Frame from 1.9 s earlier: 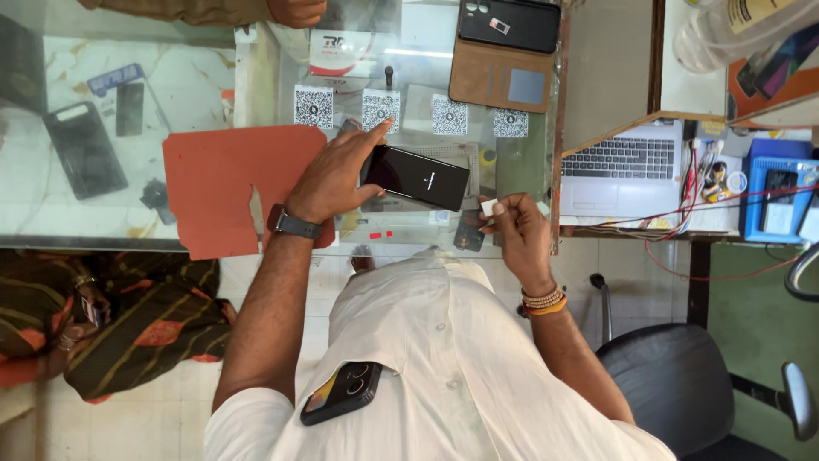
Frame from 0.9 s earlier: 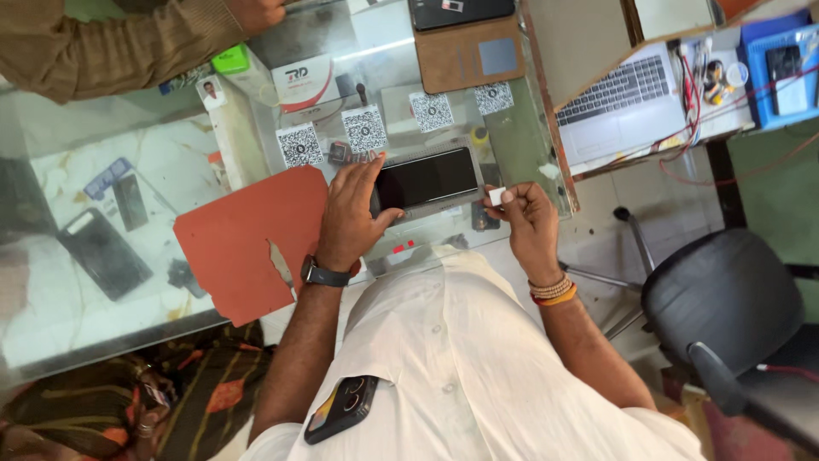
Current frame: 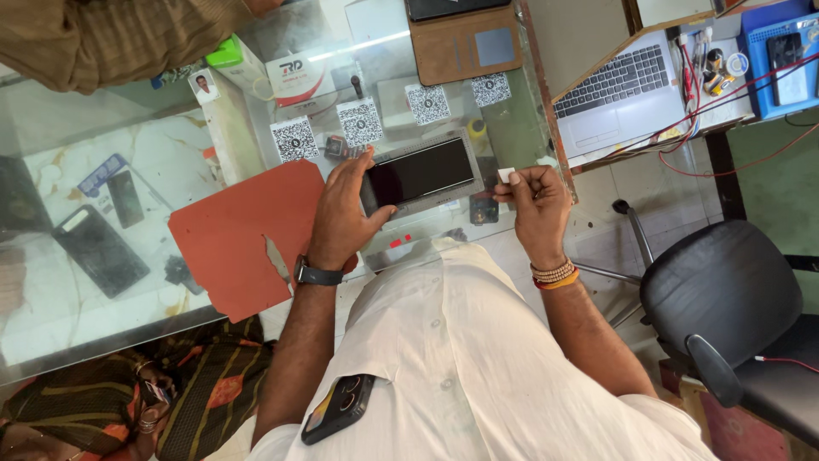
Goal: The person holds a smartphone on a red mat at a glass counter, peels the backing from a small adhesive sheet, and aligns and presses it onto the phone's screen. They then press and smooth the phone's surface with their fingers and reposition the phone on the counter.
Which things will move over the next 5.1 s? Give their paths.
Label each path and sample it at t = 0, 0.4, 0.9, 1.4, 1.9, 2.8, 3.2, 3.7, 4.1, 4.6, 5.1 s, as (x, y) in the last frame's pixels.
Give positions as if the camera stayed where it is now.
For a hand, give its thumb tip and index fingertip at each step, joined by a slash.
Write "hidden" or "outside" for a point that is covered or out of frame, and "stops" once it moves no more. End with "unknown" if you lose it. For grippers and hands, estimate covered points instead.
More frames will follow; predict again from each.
torn red mat: (253, 237) (253, 237) (253, 237) (246, 242) (245, 242) (237, 243) stops
small white wipe: (507, 175) (498, 184) (496, 165) (408, 189) (381, 203) (397, 164) (410, 167) (427, 169) (363, 177) (364, 199) (439, 173)
left hand: (392, 212)/(369, 147) (400, 209)/(375, 146) (398, 212)/(377, 151) (354, 225)/(320, 170) (256, 250)/(222, 215) (244, 240)/(211, 208) (244, 238)/(218, 213) (242, 236)/(216, 211) (243, 237)/(217, 211) (268, 242)/(236, 208) (353, 236)/(343, 189)
right hand: (515, 175)/(515, 179) (506, 181)/(504, 185) (498, 171)/(501, 171) (410, 212)/(404, 198) (376, 241)/(384, 206) (375, 218)/(408, 163) (391, 198)/(432, 148) (389, 227)/(421, 170) (344, 243)/(367, 179) (345, 267)/(365, 201) (407, 227)/(432, 177)

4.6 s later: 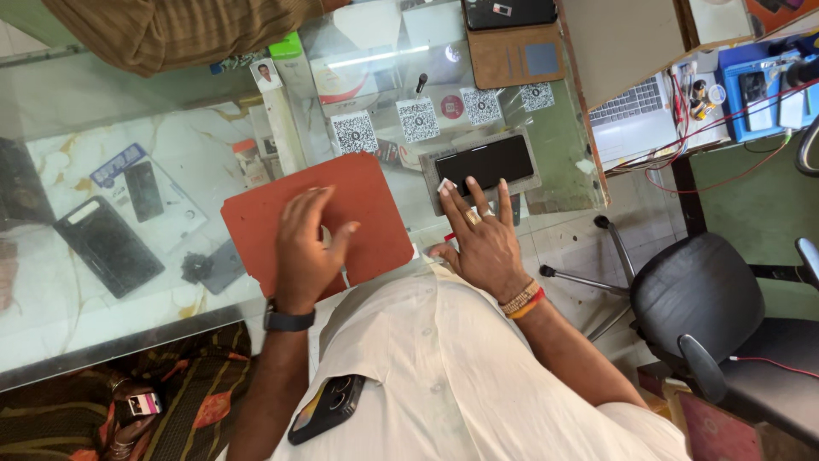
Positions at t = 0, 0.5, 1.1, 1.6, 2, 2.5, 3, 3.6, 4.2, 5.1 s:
small white wipe: (447, 186) (509, 165) (461, 172) (494, 157) (479, 158) (459, 160) (439, 161) (482, 176) hidden hidden
left hand: (353, 225)/(329, 189) (430, 222)/(430, 176) (437, 215)/(429, 154) (439, 210)/(431, 149) (440, 211)/(432, 148) (437, 213)/(431, 150) (416, 203)/(421, 144) (428, 209)/(428, 152) stops
right hand: (426, 250)/(445, 189) (473, 217)/(503, 169) (442, 229)/(460, 175) (468, 200)/(483, 159) (474, 181)/(499, 138) (474, 183)/(498, 136) (423, 228)/(440, 162) (450, 236)/(476, 182) (427, 243)/(447, 180) (451, 209)/(471, 156)

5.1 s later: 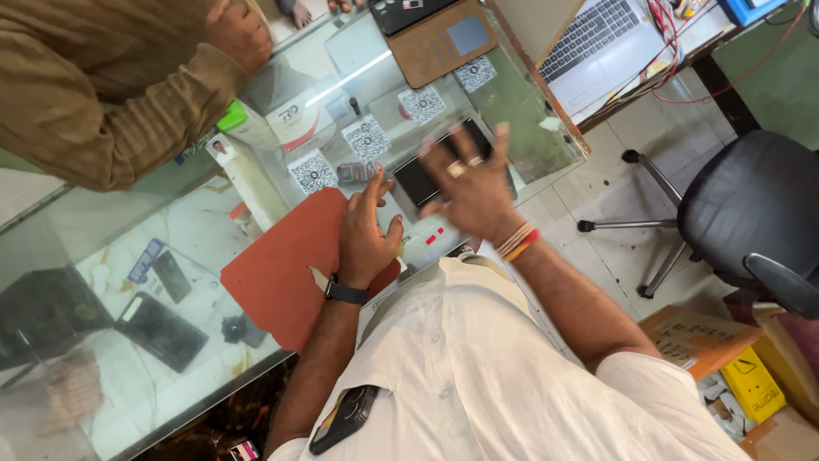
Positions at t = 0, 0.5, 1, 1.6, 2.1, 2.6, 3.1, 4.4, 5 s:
torn red mat: (307, 268) (307, 268) (307, 268) (307, 268) (307, 268) (307, 268) (305, 261) (259, 286) (244, 296)
small white wipe: hidden hidden (451, 153) (434, 179) hidden hidden hidden hidden hidden
left hand: (399, 219)/(378, 168) (398, 219)/(377, 167) (430, 221)/(391, 155) (409, 236)/(377, 167) (415, 236)/(371, 169) (397, 253)/(363, 221) (385, 253)/(357, 238) (195, 330)/(184, 342) (263, 296)/(250, 299)
right hand: (423, 212)/(426, 154) (438, 193)/(453, 136) (438, 214)/(450, 155) (442, 242)/(437, 182) (452, 215)/(451, 156) (436, 244)/(422, 187) (419, 254)/(392, 200) (400, 256)/(386, 202) (394, 263)/(384, 208)

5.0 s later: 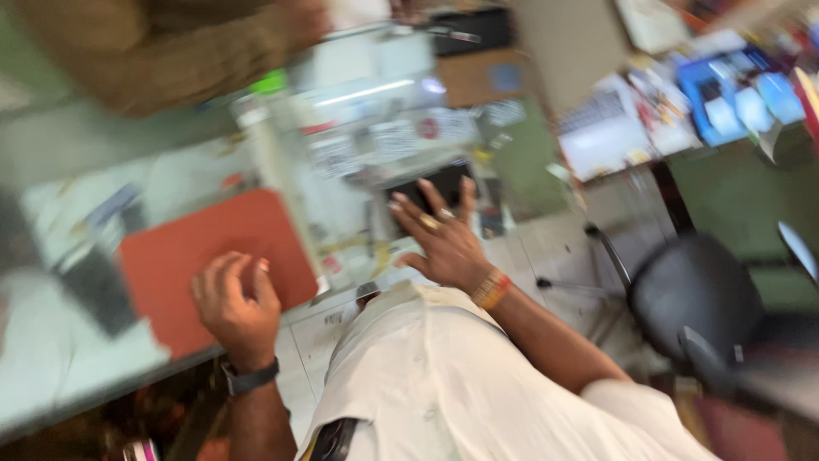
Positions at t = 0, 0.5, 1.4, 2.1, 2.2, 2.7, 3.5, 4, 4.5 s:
left hand: (259, 262)/(246, 261) (384, 235)/(360, 193) (402, 229)/(381, 187) (372, 230)/(363, 188) (371, 233)/(363, 192) (372, 223)/(362, 176) (398, 227)/(371, 172) (401, 230)/(359, 168) (401, 230)/(364, 168)
right hand: (398, 261)/(400, 207) (389, 252)/(386, 197) (447, 257)/(454, 206) (386, 253)/(394, 198) (381, 243)/(393, 193) (375, 245)/(382, 197) (401, 265)/(412, 210) (393, 237)/(402, 182) (436, 212)/(455, 162)

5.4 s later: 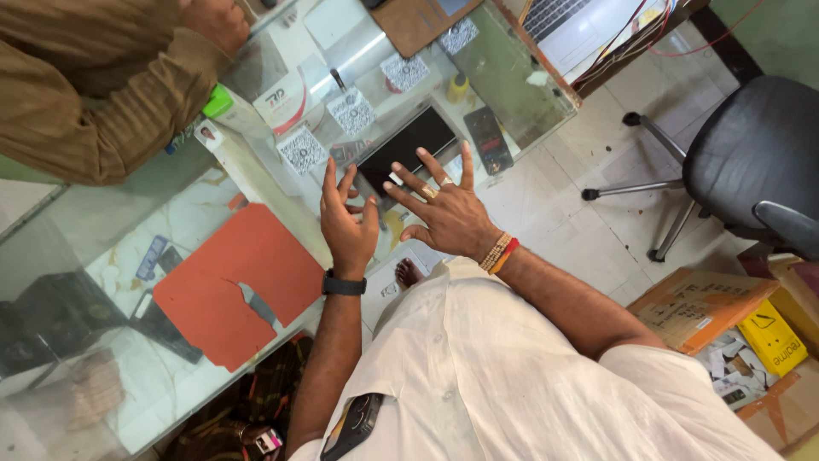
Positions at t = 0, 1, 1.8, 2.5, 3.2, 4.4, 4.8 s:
small white wipe: (395, 177) hidden hidden hidden hidden (429, 171) (412, 152)
left hand: (372, 199)/(330, 158) (350, 199)/(327, 179) (310, 227)/(301, 203) (348, 283)/(337, 284) (337, 279)/(335, 282) (353, 255)/(352, 252) (315, 247)/(314, 248)
right hand: (396, 238)/(389, 184) (447, 263)/(433, 261) (476, 224)/(475, 218) (453, 196)/(451, 197) (464, 255)/(460, 248) (436, 176)/(428, 174) (423, 170)/(410, 156)

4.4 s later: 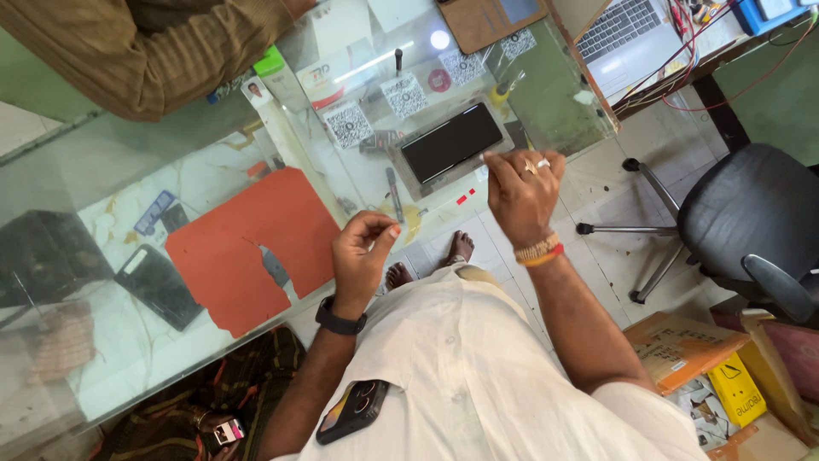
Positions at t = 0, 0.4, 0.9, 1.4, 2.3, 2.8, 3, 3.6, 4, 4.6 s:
small white wipe: (488, 156) (467, 139) (473, 133) (426, 158) (425, 158) (404, 137) (418, 157) (493, 131) (501, 128) (484, 93)
left hand: (395, 228)/(394, 225) (356, 215)/(354, 217) (330, 209)/(327, 210) (334, 212)/(330, 214) (351, 207)/(343, 201) (403, 177)/(388, 121) (415, 175)/(396, 116) (437, 179)/(400, 125) (430, 184)/(397, 130) (428, 184)/(396, 129)
right hand: (492, 163)/(487, 159) (473, 158)/(464, 142) (455, 174)/(466, 138) (416, 210)/(427, 158) (419, 213)/(428, 155) (401, 192)/(408, 137) (416, 217)/(420, 161) (478, 185)/(491, 133) (480, 182)/(499, 131) (468, 151)/(483, 101)

